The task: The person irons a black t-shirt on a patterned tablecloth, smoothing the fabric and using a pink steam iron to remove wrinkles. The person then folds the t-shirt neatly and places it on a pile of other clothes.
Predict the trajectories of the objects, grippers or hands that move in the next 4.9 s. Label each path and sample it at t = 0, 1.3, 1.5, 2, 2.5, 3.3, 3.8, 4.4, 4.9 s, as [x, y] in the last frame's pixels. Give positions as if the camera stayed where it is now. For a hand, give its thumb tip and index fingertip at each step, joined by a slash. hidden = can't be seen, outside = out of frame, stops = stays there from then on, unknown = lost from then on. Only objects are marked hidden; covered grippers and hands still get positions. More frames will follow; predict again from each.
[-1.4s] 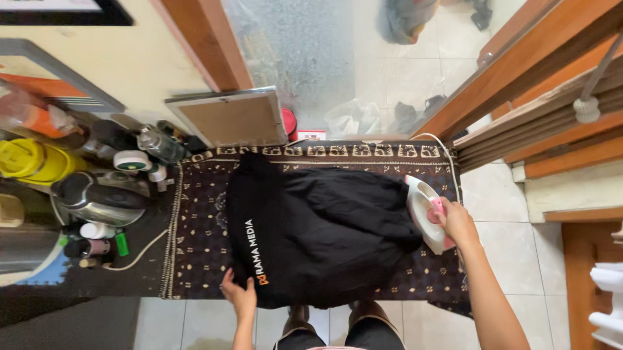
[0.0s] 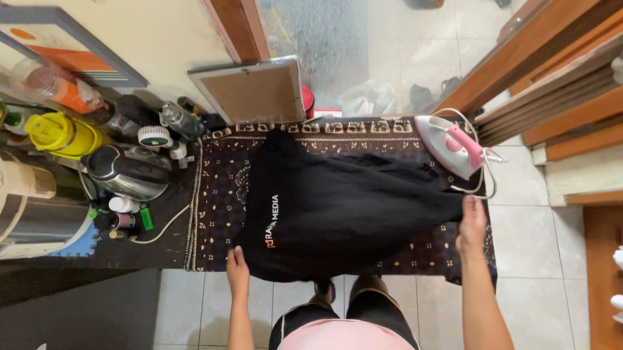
black t-shirt with logo: [336, 212] [327, 202] [327, 201] [329, 213] [318, 207] [322, 213] [324, 207] [342, 223] [362, 192]
left hand: [239, 245]/[241, 251] [247, 226]/[243, 230] [230, 216]/[236, 224] [205, 209]/[206, 204] [232, 231]/[236, 233] [223, 226]/[226, 224] [195, 209]/[191, 205] [114, 202]/[103, 204] [210, 132]/[194, 106]
right hand: [464, 199]/[463, 195] [409, 201]/[415, 199] [428, 200]/[433, 198] [518, 180]/[513, 185] [408, 210]/[413, 209] [429, 221]/[432, 224] [478, 199]/[478, 198] [575, 250]/[585, 238] [551, 158]/[558, 149]

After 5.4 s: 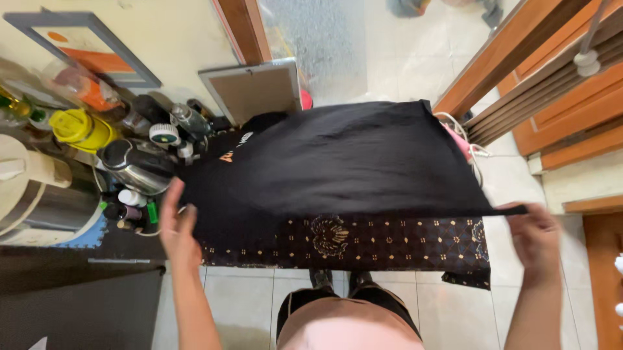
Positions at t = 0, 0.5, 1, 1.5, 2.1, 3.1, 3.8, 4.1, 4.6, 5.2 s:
black t-shirt with logo: [336, 170] [337, 208] [332, 206] [334, 207] [339, 199] [334, 200] [339, 202] [335, 207] [334, 207] [326, 208]
pink and white steam iron: [458, 142] [458, 142] [458, 142] [458, 142] [458, 142] [458, 142] [440, 138] [442, 140] [392, 229] [389, 239]
left hand: [197, 206]/[176, 184] [242, 274]/[242, 257] [232, 258]/[229, 256] [235, 250]/[222, 250] [303, 256]/[295, 225] [311, 248]/[296, 219] [412, 257]/[410, 239] [358, 266]/[349, 262] [335, 270]/[333, 275] [358, 270]/[355, 274]
right hand: [518, 220]/[518, 210] [447, 261]/[447, 258] [434, 261]/[445, 263] [438, 264]/[450, 258] [335, 246]/[334, 223] [402, 200]/[411, 178] [437, 130]/[444, 122] [439, 136]/[448, 134] [384, 236]/[384, 218] [382, 241]/[383, 229]

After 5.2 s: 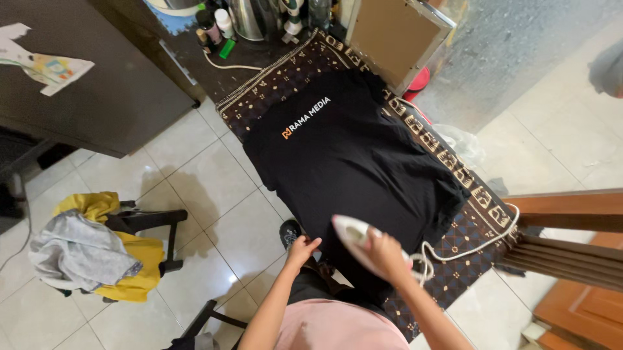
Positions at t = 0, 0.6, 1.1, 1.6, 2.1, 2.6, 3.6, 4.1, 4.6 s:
black t-shirt with logo: [350, 175] [351, 180] [356, 161] [348, 151] [358, 153] [353, 161] [358, 173] stops
pink and white steam iron: [366, 245] [396, 220] [355, 188] [325, 197] [333, 143] [297, 153] [285, 138] [355, 200] [326, 179]
left hand: [321, 238]/[317, 238] [319, 234]/[315, 236] [300, 205]/[301, 208] [255, 164]/[249, 157] [256, 132]/[248, 128] [250, 125]/[243, 127] [246, 130]/[243, 131] [282, 144]/[283, 119] [282, 170]/[289, 126]
right hand: [360, 240]/[370, 234] [387, 209]/[403, 210] [346, 180]/[362, 175] [312, 194]/[326, 187] [321, 128]/[337, 131] [283, 143]/[300, 141] [270, 128]/[286, 122] [356, 188]/[365, 192] [318, 168]/[334, 170]

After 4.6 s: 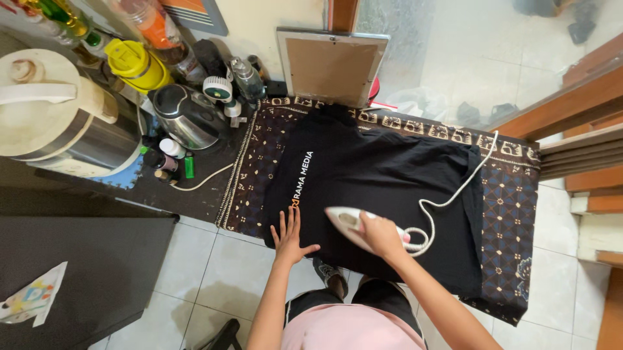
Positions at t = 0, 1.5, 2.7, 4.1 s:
pink and white steam iron: [361, 229] [417, 254] [443, 242] [402, 259]
left hand: [319, 250]/[296, 208] [324, 254]/[301, 209] [401, 272]/[398, 275] [404, 282]/[396, 282]
right hand: [352, 228]/[365, 220] [414, 252]/[425, 246] [433, 242]/[444, 233] [393, 265]/[400, 249]

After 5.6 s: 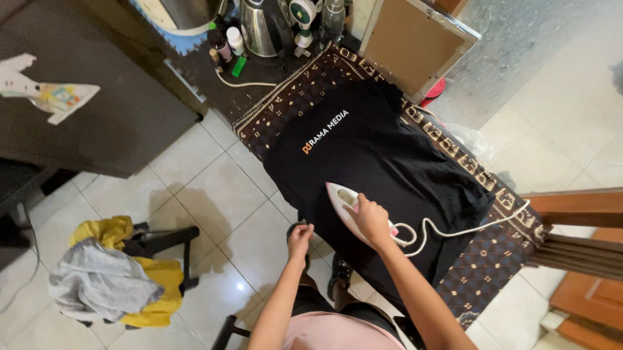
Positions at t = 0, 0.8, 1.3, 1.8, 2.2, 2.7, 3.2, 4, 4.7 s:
black t-shirt with logo: [380, 180] [377, 183] [370, 193] stops
pink and white steam iron: [355, 211] [359, 190] [406, 235] [390, 250] [461, 289] [435, 280] [460, 275] [436, 277] [437, 251]
left hand: [314, 223]/[312, 227] [302, 207]/[292, 202] [325, 213]/[329, 185] [328, 215]/[334, 187] [346, 228]/[348, 201] [373, 264]/[382, 228] [371, 264]/[380, 228] [371, 263]/[379, 225] [349, 234]/[356, 216]
right hand: [343, 207]/[359, 202] [350, 179]/[366, 179] [409, 224]/[419, 229] [385, 243]/[398, 244] [465, 279]/[479, 282] [427, 271]/[443, 269] [463, 262]/[472, 262] [432, 268]/[444, 270] [436, 237]/[446, 240]

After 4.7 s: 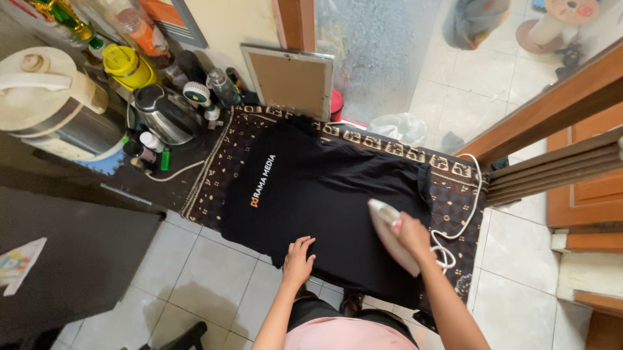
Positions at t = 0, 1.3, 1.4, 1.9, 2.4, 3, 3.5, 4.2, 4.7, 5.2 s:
black t-shirt with logo: [326, 209] [342, 218] [342, 218] [339, 214] [339, 212] [333, 206] stops
pink and white steam iron: [394, 234] [335, 207] [334, 207] [310, 207] [307, 203] [367, 204] [359, 236] [385, 254] [424, 230] [399, 211]
left hand: [314, 258]/[313, 239] [267, 132]/[261, 129] [264, 129]/[258, 128] [254, 160]/[246, 157] [248, 159]/[241, 154] [289, 225]/[293, 196] [288, 229]/[295, 197] [316, 250]/[313, 219] [323, 258]/[311, 222] [322, 260]/[314, 221]
right hand: [387, 223]/[397, 221] [326, 201]/[342, 203] [326, 200]/[342, 202] [304, 207]/[313, 201] [303, 200]/[309, 199] [361, 194]/[375, 199] [359, 232]/[370, 229] [380, 251]/[391, 244] [417, 219]/[428, 219] [397, 203]/[406, 201]

